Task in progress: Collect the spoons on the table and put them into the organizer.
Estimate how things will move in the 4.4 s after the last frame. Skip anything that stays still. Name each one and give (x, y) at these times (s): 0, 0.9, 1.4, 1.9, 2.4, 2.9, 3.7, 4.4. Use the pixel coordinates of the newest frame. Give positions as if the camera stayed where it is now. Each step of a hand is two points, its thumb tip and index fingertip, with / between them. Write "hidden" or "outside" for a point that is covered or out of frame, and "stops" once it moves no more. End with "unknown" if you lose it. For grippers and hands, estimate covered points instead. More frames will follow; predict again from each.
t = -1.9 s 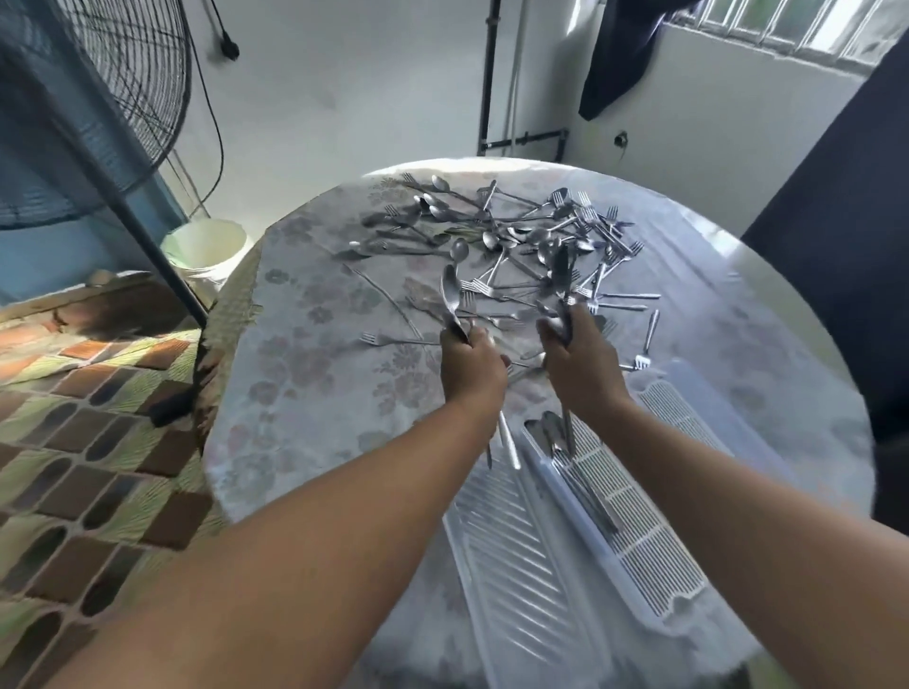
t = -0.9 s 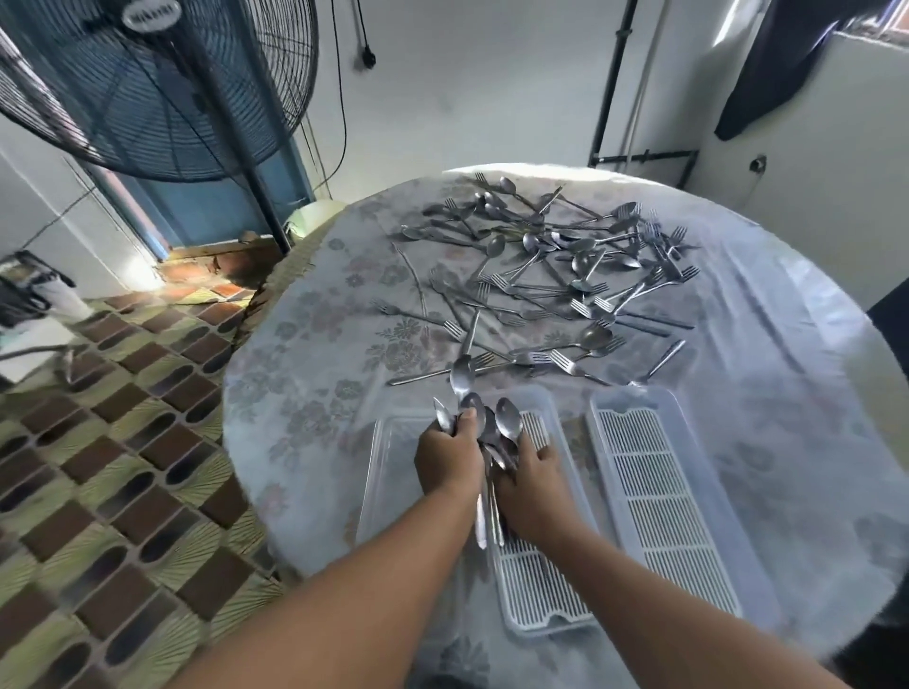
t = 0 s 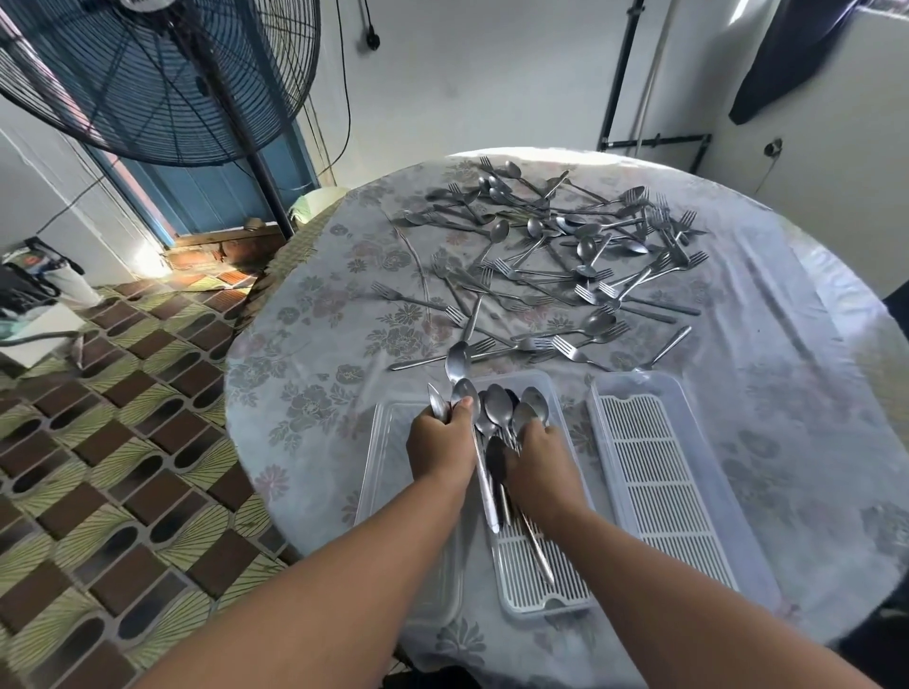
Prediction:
small bunch of steel spoons: (470, 433) (477, 415) (501, 433) (506, 459) (512, 462) stops
small bunch of steel spoons: (517, 469) (537, 475) stops
left hand: (463, 397)/(458, 430) (481, 388)/(478, 419) (496, 409)/(505, 431) (514, 424)/(474, 419) (492, 418)/(504, 420) (496, 414)/(490, 421) (516, 455)/(496, 398) (541, 459)/(498, 393)
right hand: (509, 444)/(520, 440) (514, 386)/(524, 374) (508, 425)/(501, 429) (523, 426)/(532, 419) (520, 438)/(518, 425) (520, 452)/(518, 418) (552, 453)/(522, 402) (539, 456)/(531, 383)

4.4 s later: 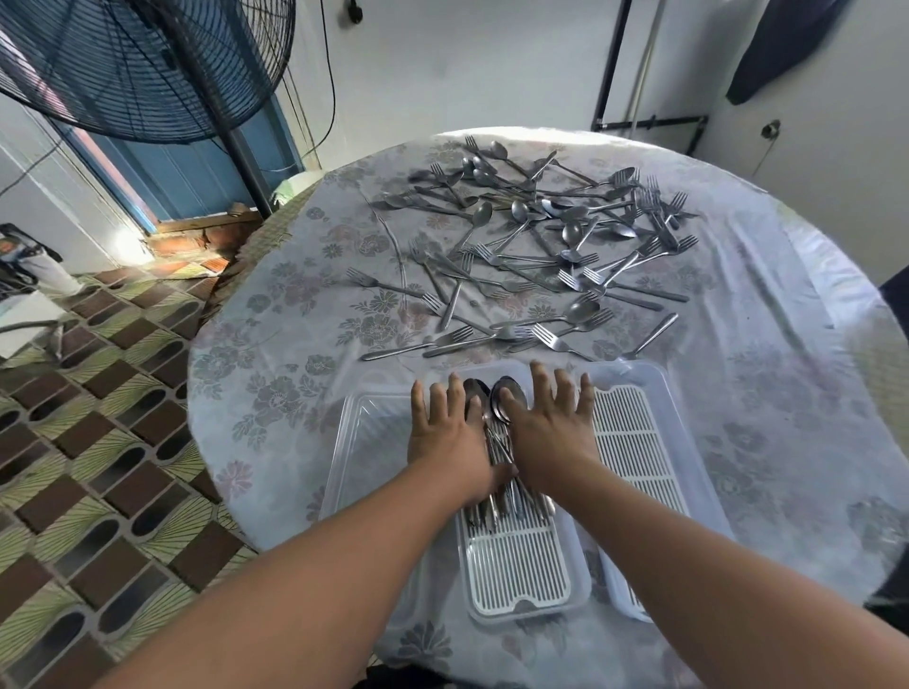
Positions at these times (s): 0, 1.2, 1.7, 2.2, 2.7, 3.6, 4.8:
steel fork: hidden hidden hidden hidden hidden (429, 170) (404, 173)
left hand: (515, 454)/(472, 384) (454, 356)/(447, 341) (301, 283)/(303, 294) (314, 257)/(314, 267) (360, 215)/(360, 223) (384, 180)/(385, 187) (385, 182)/(388, 186)
right hand: (515, 450)/(507, 374) (478, 357)/(484, 331) (325, 286)/(345, 284) (342, 260)/(359, 263) (383, 232)/(390, 235) (409, 208)/(423, 197) (443, 199)/(444, 199)

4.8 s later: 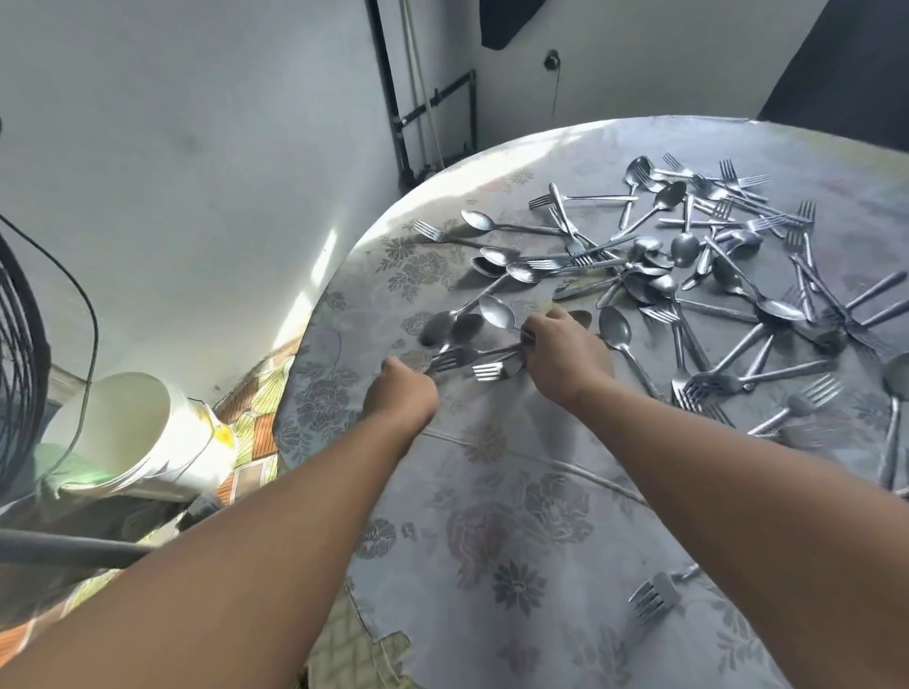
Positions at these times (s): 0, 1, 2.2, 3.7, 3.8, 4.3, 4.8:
bunch of nested steel spoons: (409, 381) (483, 339) (479, 291) (766, 377) (763, 379) (763, 391) (799, 409)
bunch of large and small steel spoons: (540, 334) (633, 378) (606, 355) outside outside outside outside
steel fork: (514, 364) (543, 373) stops
steel fork: (476, 354) (463, 459) stops
left hand: (410, 379)/(401, 377) (524, 341)/(514, 336) (482, 298)/(468, 296) (790, 376)/(790, 388) (788, 379)/(789, 393) (791, 389)/(798, 404) (830, 388)/(831, 413)
right hand: (537, 344)/(529, 342) (630, 388)/(639, 373) (592, 355)/(588, 374) (880, 441)/(890, 417) (892, 442)/(906, 408) (893, 416)/(887, 426) outside/(908, 444)

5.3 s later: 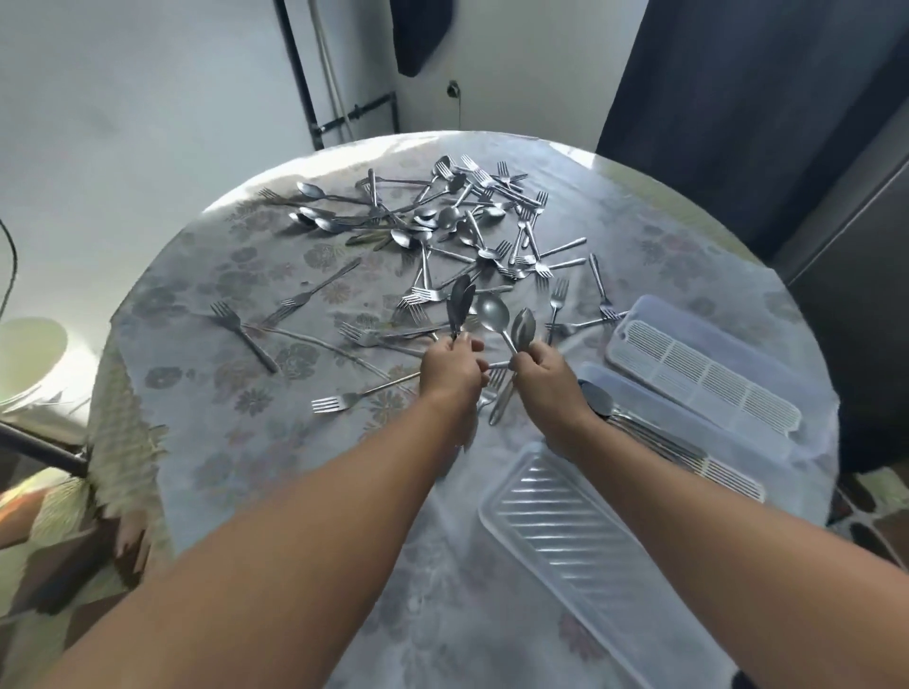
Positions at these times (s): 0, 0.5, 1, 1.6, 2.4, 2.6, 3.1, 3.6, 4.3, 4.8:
bunch of nested steel spoons: (459, 341) (533, 400) (604, 415) (632, 429) (689, 407) (681, 420) (702, 456) (664, 460) (655, 462) (661, 457)
bunch of large and small steel spoons: (520, 352) (581, 386) (691, 432) (688, 445) (713, 454) (713, 454) (706, 451) (678, 433) (664, 435) (648, 439)
left hand: (462, 336)/(483, 351) (531, 401)/(551, 396) (575, 396)/(602, 400) (606, 415)/(624, 418) (668, 404)/(694, 407) (666, 403)/(672, 411) (687, 360)/(671, 338) (665, 468)/(638, 431) (649, 469)/(592, 425) (637, 466)/(595, 417)
right hand: (517, 358)/(514, 369) (572, 389)/(569, 399) (641, 429)/(627, 438) (652, 447)/(645, 460) (659, 392)/(633, 403) (640, 397)/(634, 410) (643, 424)/(649, 445) (647, 428)/(642, 441) (661, 461)/(623, 429) (648, 445)/(598, 400)

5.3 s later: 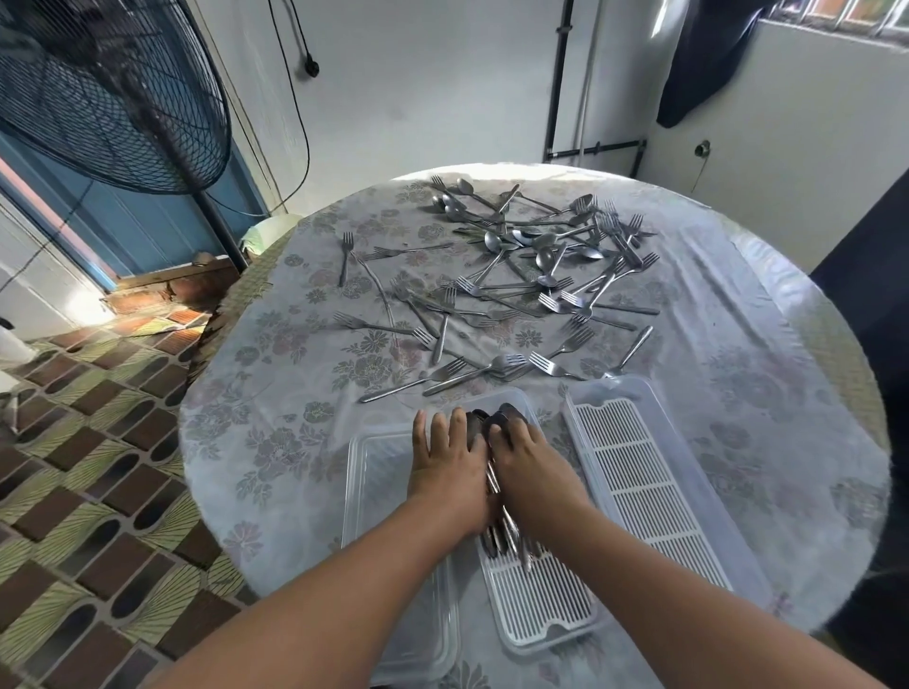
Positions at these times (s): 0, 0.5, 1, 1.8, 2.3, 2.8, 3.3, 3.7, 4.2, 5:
left hand: (498, 486)/(478, 421) (503, 481)/(478, 428) (527, 512)/(513, 448) (483, 411)/(482, 407) (481, 463)/(476, 456) (468, 441)/(460, 424) (469, 411)/(463, 397) (402, 311)/(401, 320) (349, 289)/(347, 295) (408, 216)/(404, 226)
right hand: (500, 474)/(491, 427) (508, 478)/(495, 427) (537, 467)/(518, 406) (504, 427)/(506, 406) (497, 473)/(500, 438) (478, 448)/(492, 412) (470, 433)/(479, 403) (415, 325)/(431, 315) (362, 290)/(376, 291) (421, 224)/(431, 227)

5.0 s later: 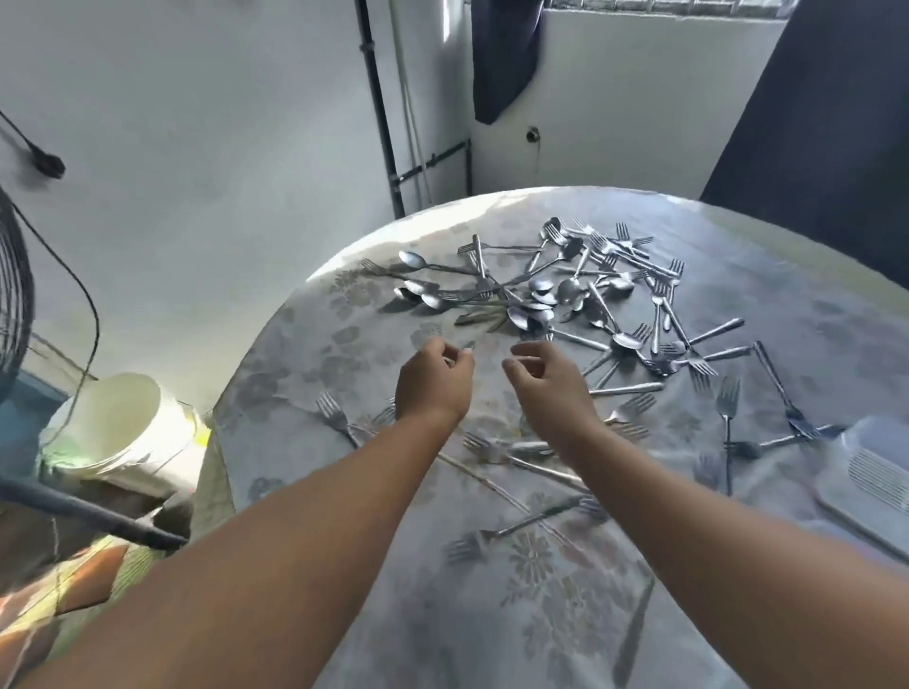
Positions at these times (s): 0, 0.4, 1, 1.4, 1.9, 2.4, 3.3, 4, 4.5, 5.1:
pair of steel spoons: (430, 293) (430, 293) (430, 294) (392, 268) (388, 284) (389, 306) (393, 300) (478, 400) (546, 480) (666, 555)
bunch of three steel spoons: (462, 301) (462, 301) (456, 303) (450, 305) (445, 270) (454, 270) (458, 259) (523, 379) (622, 477) (780, 550)
left hand: (464, 348)/(460, 363) (422, 306)/(422, 322) (416, 294)/(399, 307) (361, 259)/(361, 262) (363, 246)/(369, 261) (388, 276)/(385, 279) (390, 262)/(392, 268) (475, 366)/(485, 364) (533, 439)/(528, 438) (667, 546)/(657, 531)
right hand: (508, 355)/(512, 350) (465, 323)/(469, 319) (439, 321)/(441, 309) (436, 315)/(434, 310) (435, 253)/(438, 257) (443, 268)/(441, 267) (452, 250)/(447, 253) (518, 375)/(508, 379) (616, 463)/(618, 471) (770, 539)/(787, 558)

